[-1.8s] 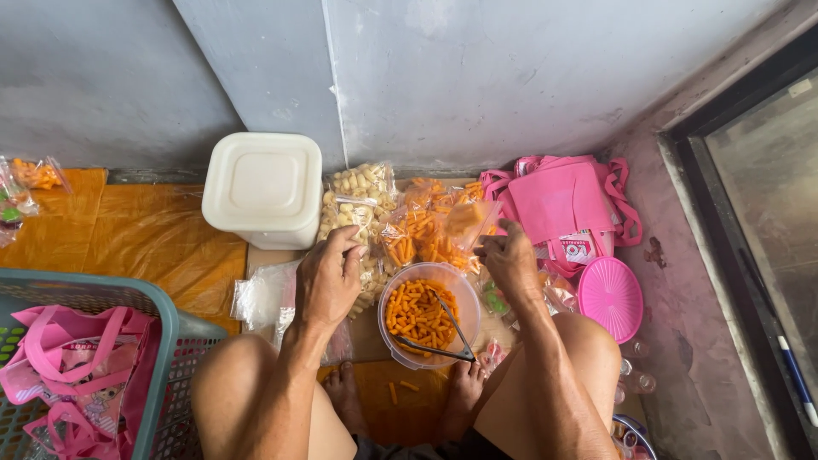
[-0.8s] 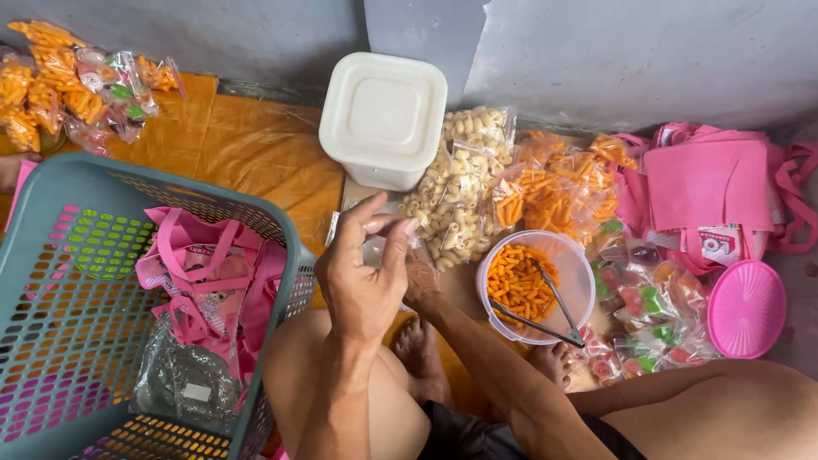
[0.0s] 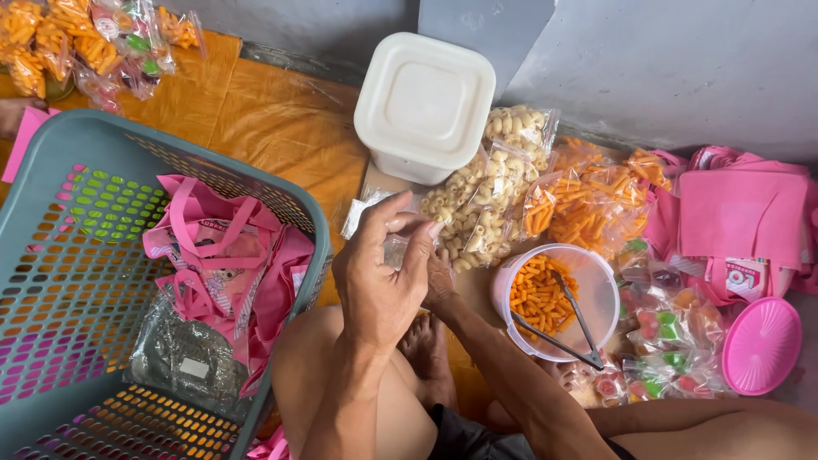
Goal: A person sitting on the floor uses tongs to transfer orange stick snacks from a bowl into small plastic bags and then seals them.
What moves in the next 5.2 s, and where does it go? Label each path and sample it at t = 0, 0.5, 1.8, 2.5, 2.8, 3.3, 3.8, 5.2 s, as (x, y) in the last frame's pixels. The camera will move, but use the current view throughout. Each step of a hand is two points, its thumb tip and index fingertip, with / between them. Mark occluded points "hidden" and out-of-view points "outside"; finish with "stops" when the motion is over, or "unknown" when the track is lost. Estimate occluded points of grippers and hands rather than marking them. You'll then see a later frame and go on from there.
black metal tongs: (570, 335) (570, 335) (625, 326) (610, 315) (632, 331) (587, 291) (633, 332) (582, 297)
small clear plastic bag: hidden (499, 248) (561, 216) (533, 239) (519, 224) (524, 225) (508, 230) (485, 272)
left hand: (435, 226)/(409, 193) (516, 296)/(466, 226) (571, 248)/(559, 246) (585, 240)/(564, 233) (555, 206)/(539, 208) (557, 206)/(542, 211) (537, 223)/(527, 217) (503, 252)/(498, 261)
right hand: (403, 281)/(404, 265) (521, 258)/(536, 245) (639, 373)/(653, 348) (630, 362)/(638, 335) (640, 363)/(657, 342) (600, 310)/(606, 304) (663, 381)/(677, 353) (607, 322)/(606, 313)

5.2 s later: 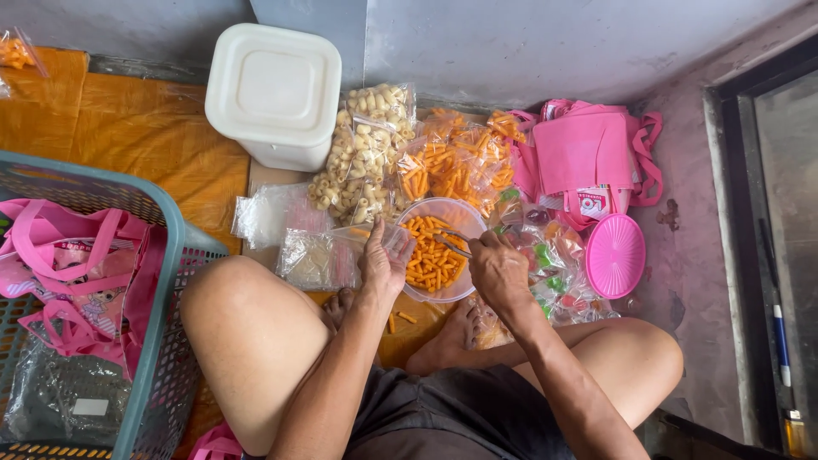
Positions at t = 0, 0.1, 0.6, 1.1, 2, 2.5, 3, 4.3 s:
black metal tongs: (455, 243) (465, 251) (464, 263) (460, 235) (456, 232) (476, 242) (447, 263) (451, 267)
small clear plastic bag: (368, 240) (369, 240) (372, 242) (373, 244) (375, 243) (374, 243) (380, 239) (393, 234)
left hand: (377, 216)/(382, 229) (378, 216)/(383, 229) (379, 218)/(390, 230) (382, 219)/(388, 232) (384, 218)/(391, 230) (382, 218)/(388, 231) (393, 218)/(400, 224) (424, 228)/(425, 228)
right hand: (475, 258)/(474, 251) (485, 274)/(487, 261) (487, 287)/(487, 268) (478, 236)/(478, 242) (471, 233)/(474, 235) (503, 253)/(503, 256) (466, 294)/(467, 263) (460, 289)/(460, 264)

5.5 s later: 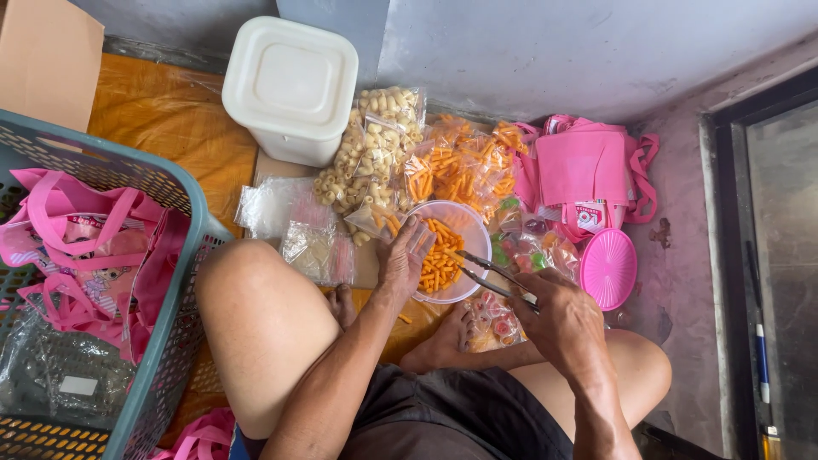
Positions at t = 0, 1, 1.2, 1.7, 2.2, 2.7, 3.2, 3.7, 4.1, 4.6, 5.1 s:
black metal tongs: (493, 277) (468, 264) (440, 254) (422, 254) (430, 256) (455, 270) (464, 268) (442, 268) (442, 260) (466, 243) (464, 238)
small clear plastic bag: (381, 224) (366, 225) (362, 224) (361, 226) (363, 227) (372, 226) (364, 226) (365, 226) stops
left hand: (414, 220)/(406, 218) (378, 207)/(381, 209) (361, 202)/(366, 209) (366, 207)/(369, 217) (365, 206)/(370, 214) (368, 202)/(377, 211) (361, 207)/(367, 215) (366, 207)/(372, 214) (389, 205)/(398, 212) (376, 208)/(383, 220) (371, 204)/(381, 215)
right hand: (513, 305)/(515, 285) (478, 286)/(483, 267) (449, 277)/(454, 261) (438, 271)/(439, 260) (445, 271)/(443, 261) (470, 301)/(475, 280) (472, 293)/(477, 272) (456, 289)/(457, 276) (453, 285)/(455, 264) (481, 263)/(485, 250) (477, 261)/(478, 253)

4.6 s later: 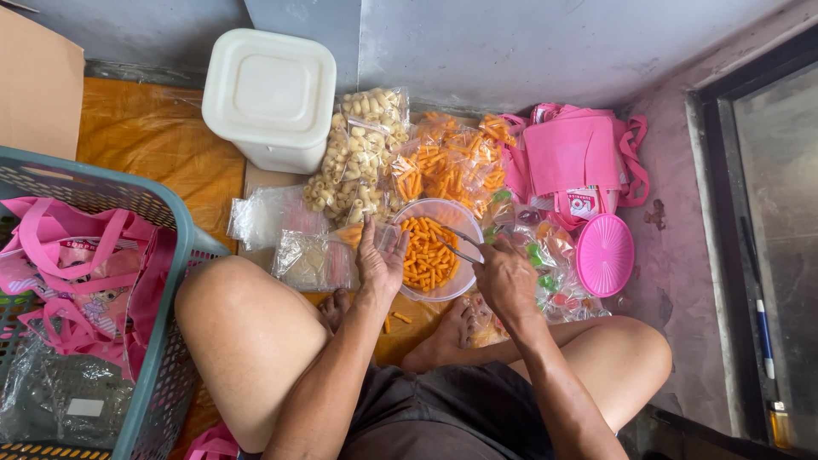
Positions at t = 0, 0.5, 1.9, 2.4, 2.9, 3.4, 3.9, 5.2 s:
black metal tongs: (460, 244) (457, 239) (445, 257) (447, 263) (466, 253) (452, 252) (456, 249) (458, 249)
right hand: (476, 264)/(480, 250) (472, 261)/(473, 254) (462, 251)/(463, 260) (478, 268)/(479, 278) (494, 268)/(491, 258) (474, 244)/(474, 252) (473, 238)/(472, 247) (461, 264)/(472, 255)

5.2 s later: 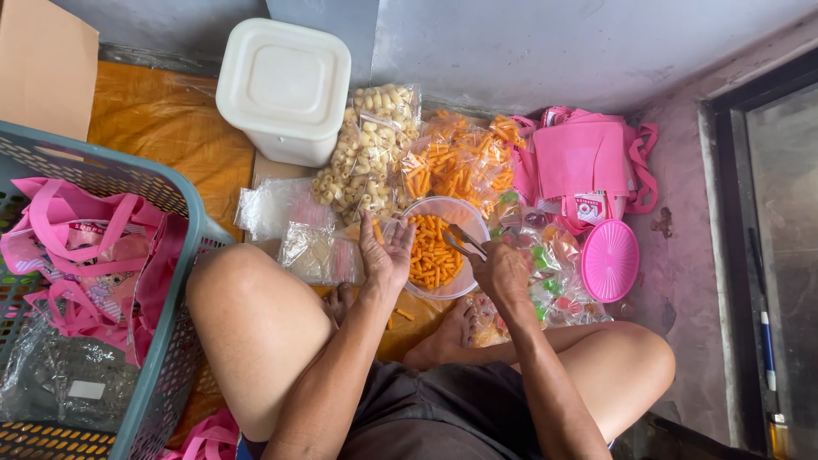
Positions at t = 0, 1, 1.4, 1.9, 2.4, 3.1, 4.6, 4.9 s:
black metal tongs: (468, 245) (465, 247) (433, 238) (424, 233) (445, 249) (470, 269) (491, 266) (473, 267)
small clear plastic bag: (374, 231) (377, 232) (368, 229) (367, 230) (385, 226) (395, 217) (379, 235) (385, 234)
left hand: (363, 213)/(378, 222) (361, 208)/(381, 222) (355, 209)/(373, 224) (352, 209)/(371, 221) (371, 203)/(392, 214) (424, 227)/(437, 212) (377, 213)/(395, 221) (377, 215)/(397, 225)
right hand: (470, 260)/(481, 253) (479, 268)/(483, 251) (449, 256)/(448, 246) (440, 234)/(440, 239) (469, 271)/(462, 255) (485, 304)/(491, 278) (513, 292)/(518, 275) (488, 299)/(496, 275)

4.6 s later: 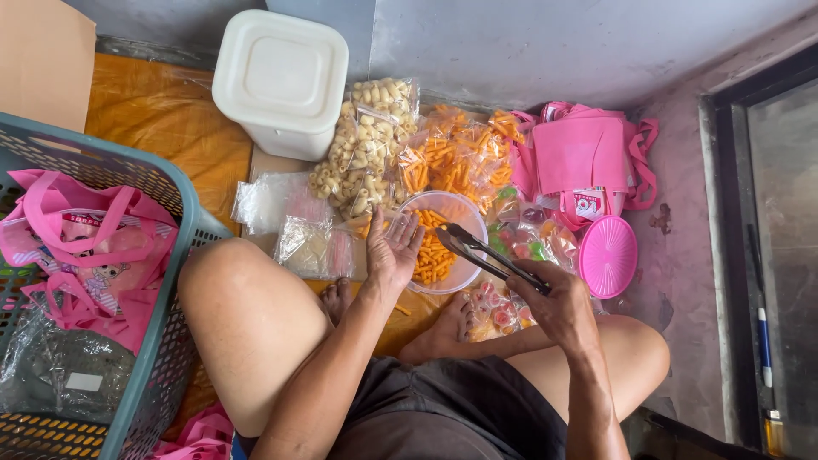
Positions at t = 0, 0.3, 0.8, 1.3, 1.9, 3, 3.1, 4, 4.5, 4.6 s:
black metal tongs: (488, 259) (470, 261) (455, 269) (476, 261) (448, 248) (459, 256) (462, 264) (462, 251) (465, 260) (451, 250)
small clear plastic bag: (376, 227) (382, 226) (381, 225) (381, 224) (365, 220) (390, 222) (388, 224) (373, 221) (388, 224) (392, 221)
left hand: (374, 205)/(392, 213) (374, 207)/(394, 217) (374, 206)/(395, 215) (374, 201)/(397, 212) (354, 198)/(375, 209) (387, 208)/(409, 214) (384, 206)/(407, 212) (382, 202)/(393, 209) (387, 203)/(409, 212) (394, 205)/(417, 215)
right hand: (510, 286)/(515, 269) (485, 293)/(493, 268) (476, 265)/(470, 270) (496, 285)/(498, 262) (463, 266)/(465, 248) (476, 288)/(482, 266) (480, 292)/(485, 274) (474, 248)/(497, 246) (489, 278)/(491, 264) (464, 268)/(468, 257)

